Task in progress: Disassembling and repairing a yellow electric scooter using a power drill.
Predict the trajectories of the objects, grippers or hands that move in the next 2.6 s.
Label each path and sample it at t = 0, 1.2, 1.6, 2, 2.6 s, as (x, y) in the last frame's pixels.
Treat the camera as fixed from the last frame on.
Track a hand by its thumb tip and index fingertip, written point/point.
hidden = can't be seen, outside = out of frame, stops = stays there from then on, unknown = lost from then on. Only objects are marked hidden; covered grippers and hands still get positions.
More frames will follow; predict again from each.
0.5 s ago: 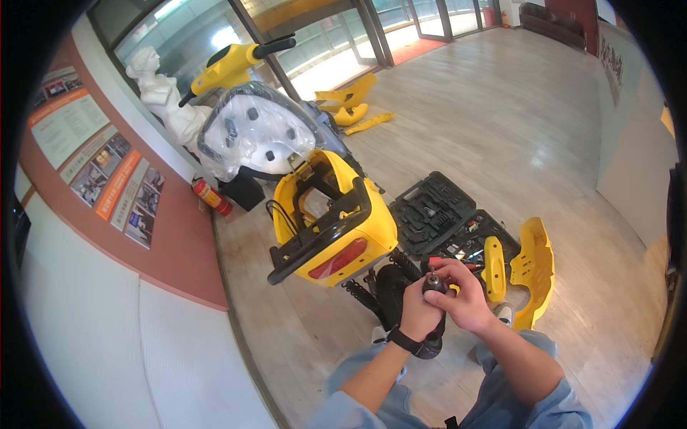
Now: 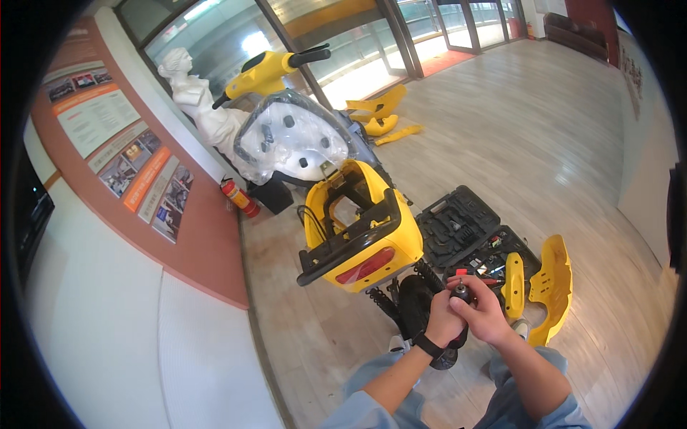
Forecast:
black and red power drill: (460, 293) (458, 302) (464, 304) (462, 296) (463, 312)
right hand: (451, 304)/(453, 284) (461, 291)/(465, 287) (460, 295)/(464, 286) (450, 303)/(463, 288) (453, 325)/(463, 301)

